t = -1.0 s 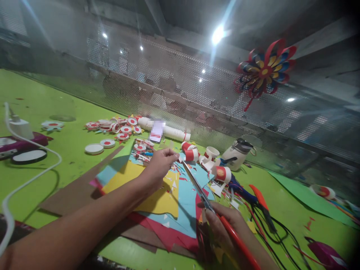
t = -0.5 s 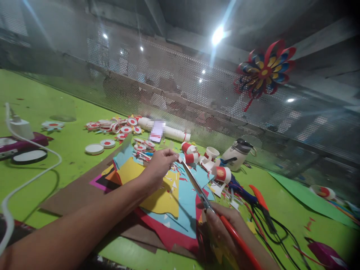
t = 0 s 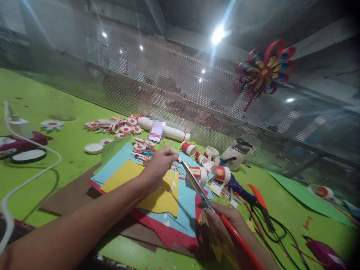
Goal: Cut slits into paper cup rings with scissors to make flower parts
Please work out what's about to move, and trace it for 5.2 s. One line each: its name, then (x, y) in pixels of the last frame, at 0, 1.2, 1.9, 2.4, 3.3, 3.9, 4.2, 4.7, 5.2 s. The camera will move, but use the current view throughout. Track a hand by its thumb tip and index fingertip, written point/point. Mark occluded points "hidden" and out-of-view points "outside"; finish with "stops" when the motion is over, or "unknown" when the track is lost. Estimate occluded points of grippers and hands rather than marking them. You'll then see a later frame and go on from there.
right hand: (204, 208)/(198, 216) (205, 209)/(197, 214) (206, 208)/(202, 221) (207, 211)/(198, 216) (208, 213)/(201, 220) (207, 216)/(203, 227) (207, 208)/(200, 212) (204, 205)/(193, 207) (202, 207)/(192, 209)

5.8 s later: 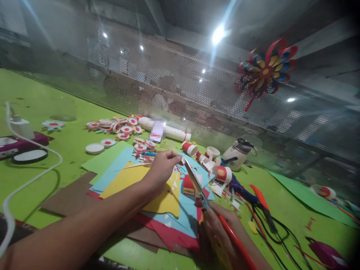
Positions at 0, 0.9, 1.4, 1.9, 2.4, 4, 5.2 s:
small white and red paper piece: (183, 160) (183, 161) (183, 161) (183, 161) (182, 161) (180, 163) (179, 154)
left hand: (185, 156)/(184, 161) (184, 157)/(184, 163) (184, 157)/(183, 162) (183, 157)/(183, 162) (183, 157)/(182, 162) (183, 158)/(182, 165) (180, 150)/(178, 154)
right hand: (205, 208)/(195, 209) (206, 209)/(196, 210) (206, 208)/(196, 211) (206, 209)/(196, 212) (205, 209)/(196, 214) (207, 201)/(203, 218) (213, 217)/(199, 212)

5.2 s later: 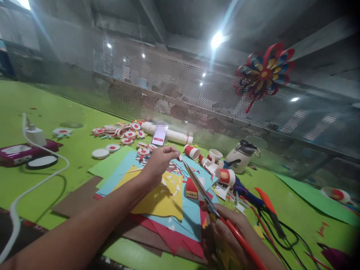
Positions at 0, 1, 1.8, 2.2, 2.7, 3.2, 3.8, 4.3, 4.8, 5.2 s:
red-handled scissors: (213, 209) (211, 212) (212, 214) (213, 214) (213, 215) (213, 215) (209, 218) (207, 211) (208, 203) (209, 205)
small white and red paper piece: (181, 157) (181, 162) (181, 164) (181, 165) (182, 165) (181, 165) (181, 165) (180, 163) (182, 165) (184, 170)
left hand: (181, 154)/(179, 157) (184, 159)/(180, 163) (184, 159)/(181, 163) (185, 160)/(182, 164) (185, 161)/(181, 165) (185, 162)/(182, 166) (183, 160)/(181, 165) (183, 158)/(180, 164) (185, 160)/(182, 165) (187, 165)/(184, 171)
right hand: (215, 219)/(202, 214) (209, 217)/(204, 227) (209, 220)/(201, 220) (208, 220)/(201, 218) (209, 221)/(202, 220) (209, 221)/(202, 222) (203, 226)/(201, 230) (200, 219)/(204, 226) (207, 208)/(208, 204) (214, 211)/(214, 208)

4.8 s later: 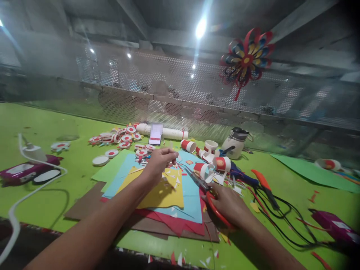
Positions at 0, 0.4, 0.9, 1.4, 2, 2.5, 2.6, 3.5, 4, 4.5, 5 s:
small white and red paper piece: (176, 159) (179, 163) (172, 166) (160, 171) hidden hidden hidden hidden hidden hidden hidden
small white and red paper piece: hidden hidden hidden hidden hidden (160, 155) (163, 155) (180, 174) (188, 170) (189, 172) (186, 169)
left hand: (178, 154)/(176, 159) (180, 159)/(179, 164) (175, 167)/(172, 170) (159, 174)/(157, 174) (163, 177)/(162, 179) (164, 155)/(160, 156) (165, 152)/(164, 152) (172, 145)/(181, 154) (183, 155)/(186, 160) (192, 169)/(190, 171) (188, 167)/(184, 166)
right hand: (205, 194)/(206, 190) (212, 195)/(212, 194) (201, 182)/(201, 181) (207, 190)/(206, 189) (210, 191)/(211, 194) (213, 197)/(214, 194) (214, 192)/(214, 190) (178, 174)/(179, 186) (185, 175)/(189, 184) (191, 176)/(190, 181) (213, 203)/(212, 197)

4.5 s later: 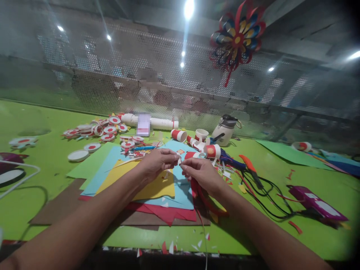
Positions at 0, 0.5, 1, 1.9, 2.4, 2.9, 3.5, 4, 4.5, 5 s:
red-handled scissors: (200, 191) (199, 186) (199, 179) (191, 180) (190, 180) (191, 181) (190, 183) stops
small white and red paper piece: (179, 160) (176, 158) (165, 154) (162, 140) stops
left hand: (182, 157)/(180, 159) (178, 155)/(174, 155) (172, 149)/(167, 150) (162, 138)/(160, 140) (162, 136)/(160, 138) (163, 135)/(161, 138) (162, 135)/(160, 137) (162, 135)/(160, 137) stops
right hand: (182, 165)/(180, 169) (204, 190)/(203, 184) (203, 183)/(202, 178) (189, 184)/(190, 188) (190, 187)/(185, 183) (191, 190)/(185, 183) (190, 191)/(187, 186) (189, 191)/(184, 181) stops

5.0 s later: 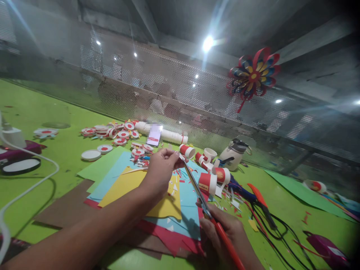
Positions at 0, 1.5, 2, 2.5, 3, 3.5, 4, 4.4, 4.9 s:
red-handled scissors: (206, 211) (210, 213) (211, 213) (211, 214) (207, 219) (208, 210) stops
left hand: (182, 153)/(179, 154) (182, 157)/(178, 158) (182, 158)/(178, 159) (181, 159)/(178, 160) (175, 153)/(171, 154) (180, 154)/(175, 156) (181, 154)/(178, 156) stops
right hand: (201, 217)/(193, 206) (208, 219)/(194, 221) (208, 220)/(195, 222) (207, 219)/(195, 221) (202, 228)/(202, 242) (206, 216)/(198, 223) (206, 214)/(193, 210) stops

